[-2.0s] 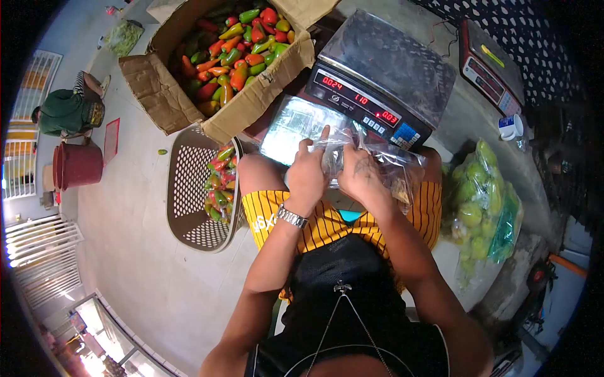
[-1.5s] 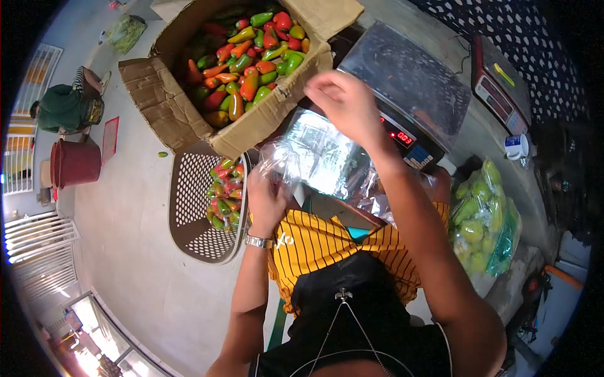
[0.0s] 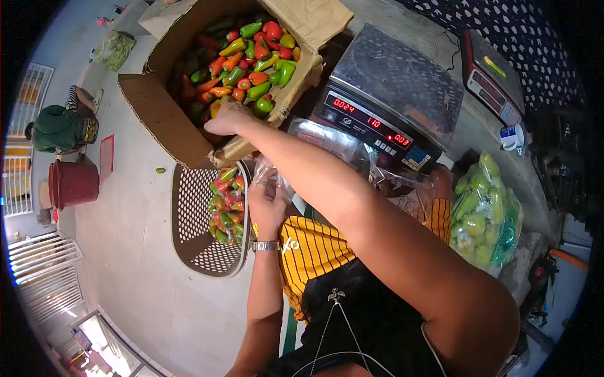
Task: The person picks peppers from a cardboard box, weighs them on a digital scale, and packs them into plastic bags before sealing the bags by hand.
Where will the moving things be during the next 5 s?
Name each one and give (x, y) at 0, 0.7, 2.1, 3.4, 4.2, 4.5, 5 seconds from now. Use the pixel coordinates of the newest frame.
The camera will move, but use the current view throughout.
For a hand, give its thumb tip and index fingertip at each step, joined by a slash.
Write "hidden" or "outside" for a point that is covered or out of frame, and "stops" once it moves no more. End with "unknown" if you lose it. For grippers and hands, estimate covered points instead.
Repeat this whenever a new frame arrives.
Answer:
orange pepper: (215, 108) (404, 71) (414, 76) stops
right hand: (209, 125)/(231, 96) (395, 76)/(411, 55) (244, 125)/(251, 113) (249, 127)/(246, 97) (417, 114)/(435, 98) (408, 110)/(432, 85) (415, 109)/(444, 83)

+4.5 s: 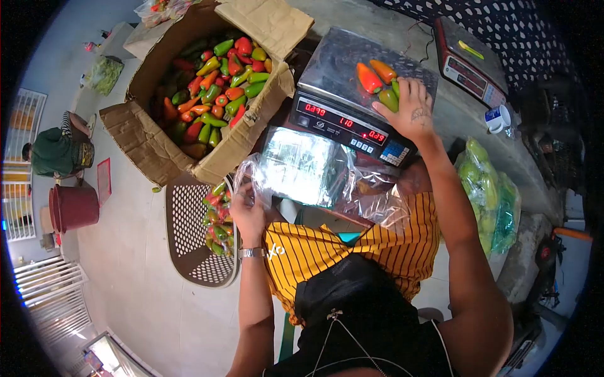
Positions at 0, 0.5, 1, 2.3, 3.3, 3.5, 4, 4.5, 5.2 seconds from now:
red-orange pepper: (369, 78) (369, 78) (369, 78) (205, 84) hidden hidden hidden hidden hidden
right hand: (378, 105)/(400, 77) (384, 103)/(411, 72) (431, 88)/(433, 79) (200, 86)/(214, 89) (214, 127)/(218, 120) (208, 120)/(210, 116) (242, 53)/(247, 66) (217, 93)/(228, 96) (178, 128)/(170, 119)

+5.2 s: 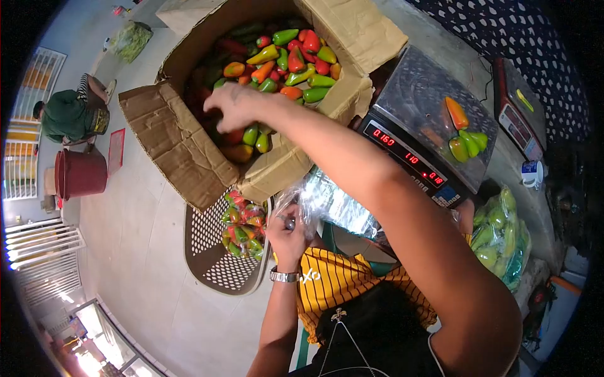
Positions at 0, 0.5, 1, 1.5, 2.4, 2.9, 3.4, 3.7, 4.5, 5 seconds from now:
pair of light green peppers: (474, 142) (474, 142) (474, 142) (474, 142) (474, 142) (474, 142) (470, 144) (505, 119) hidden hidden
pointed green pepper: hidden hidden (273, 94) (297, 75) (432, 124) stops
slim red pepper: hidden hidden hidden hidden hidden hidden hidden hidden (285, 137) (469, 153)
right hand: (221, 126)/(210, 112) (276, 105)/(275, 97) (261, 86)/(260, 87) (299, 70)/(292, 80) (479, 133)/(489, 129) (488, 153)/(496, 144) (470, 160)/(473, 134) (500, 128)/(503, 121) (267, 132)/(268, 119) (484, 148)/(480, 125)

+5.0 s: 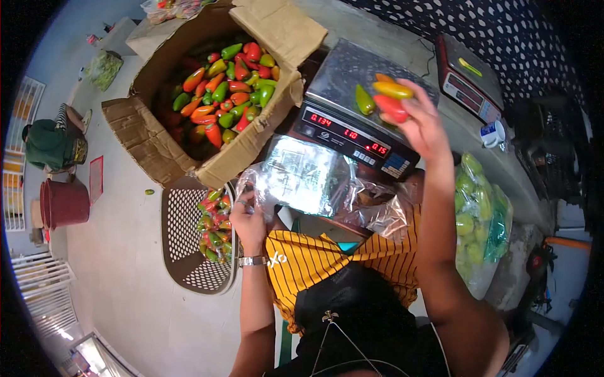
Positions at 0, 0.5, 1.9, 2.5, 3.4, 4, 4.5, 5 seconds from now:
olive-green pepper: (392, 117) (392, 117) (392, 117) (421, 85) (307, 81) (342, 94) hidden hidden
pointed green pepper: (364, 100) (364, 100) (364, 100) (364, 100) (364, 100) (348, 83) (230, 130) (230, 130)
yellow pepper: (393, 90) (416, 101) stops
slim red pepper: (391, 107) (405, 113) hidden (411, 116) stops
right hand: (405, 99)/(398, 83) (419, 97)/(424, 97) (392, 127)/(398, 106) (414, 87)/(416, 89) (298, 83)/(304, 84) (329, 100)/(342, 82) (226, 101)/(232, 83) (248, 63)/(245, 49)

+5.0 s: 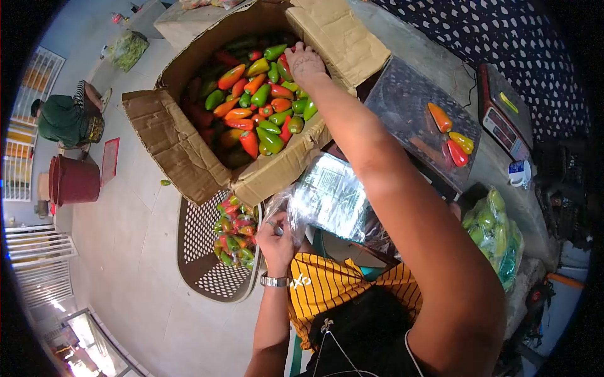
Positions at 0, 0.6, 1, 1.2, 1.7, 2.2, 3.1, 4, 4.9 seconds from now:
clear plastic bag: (285, 209) (286, 208) (285, 208) (289, 208) (288, 206) (289, 206) (287, 209) (345, 212) (389, 225)
yellow pepper: (462, 142) (462, 142) (462, 142) (462, 142) (462, 142) (462, 142) (462, 142) (458, 141) (387, 215)
plump red-orange pepper: hidden hidden (251, 76) (351, 85) (429, 131) stops
red pepper: hidden hidden hidden (383, 109) (454, 150) (475, 172) (297, 140) hidden hidden
left hand: (287, 221)/(284, 215) (289, 219)/(287, 214) (287, 220)/(286, 215) (290, 220)/(288, 214) (292, 219)/(289, 213) (292, 219)/(288, 213) (291, 221)/(288, 215) (336, 225)/(333, 215) (379, 230)/(381, 194)
right hand: (292, 66)/(291, 51) (259, 75)/(252, 61) (254, 84)/(268, 74) (358, 98)/(365, 86) (442, 139)/(453, 135) (469, 172)/(474, 157) (313, 174)/(327, 147) (451, 161)/(463, 135) (389, 232)/(397, 204)

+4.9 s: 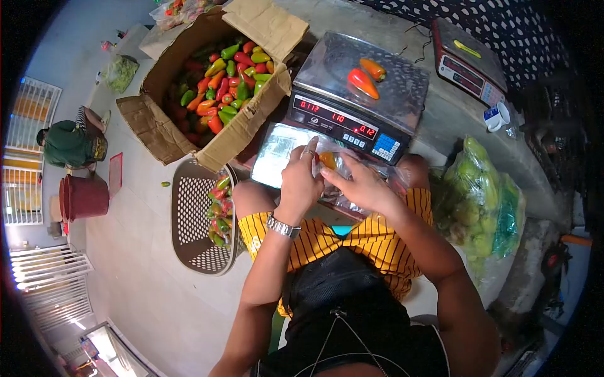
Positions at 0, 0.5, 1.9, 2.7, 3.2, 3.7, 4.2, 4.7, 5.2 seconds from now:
clear plastic bag: (329, 168) (329, 165) (323, 151) (344, 194) (364, 195) (309, 208) (332, 222) (312, 228) (313, 201)
left hand: (320, 174)/(313, 139) (315, 167)/(309, 139) (324, 162)/(330, 141) (237, 104)/(236, 99) (233, 101)/(230, 90) (334, 207)/(330, 173) (326, 193)/(330, 209) (321, 197)/(322, 213) (307, 171)/(307, 169)
right hand: (326, 172)/(337, 150) (362, 94)/(359, 64) (315, 202)/(302, 118) (332, 192)/(330, 205) (355, 191)/(348, 200) (318, 200)/(307, 177) (420, 103)/(408, 125) (337, 208)/(346, 200) (320, 193)/(323, 210)

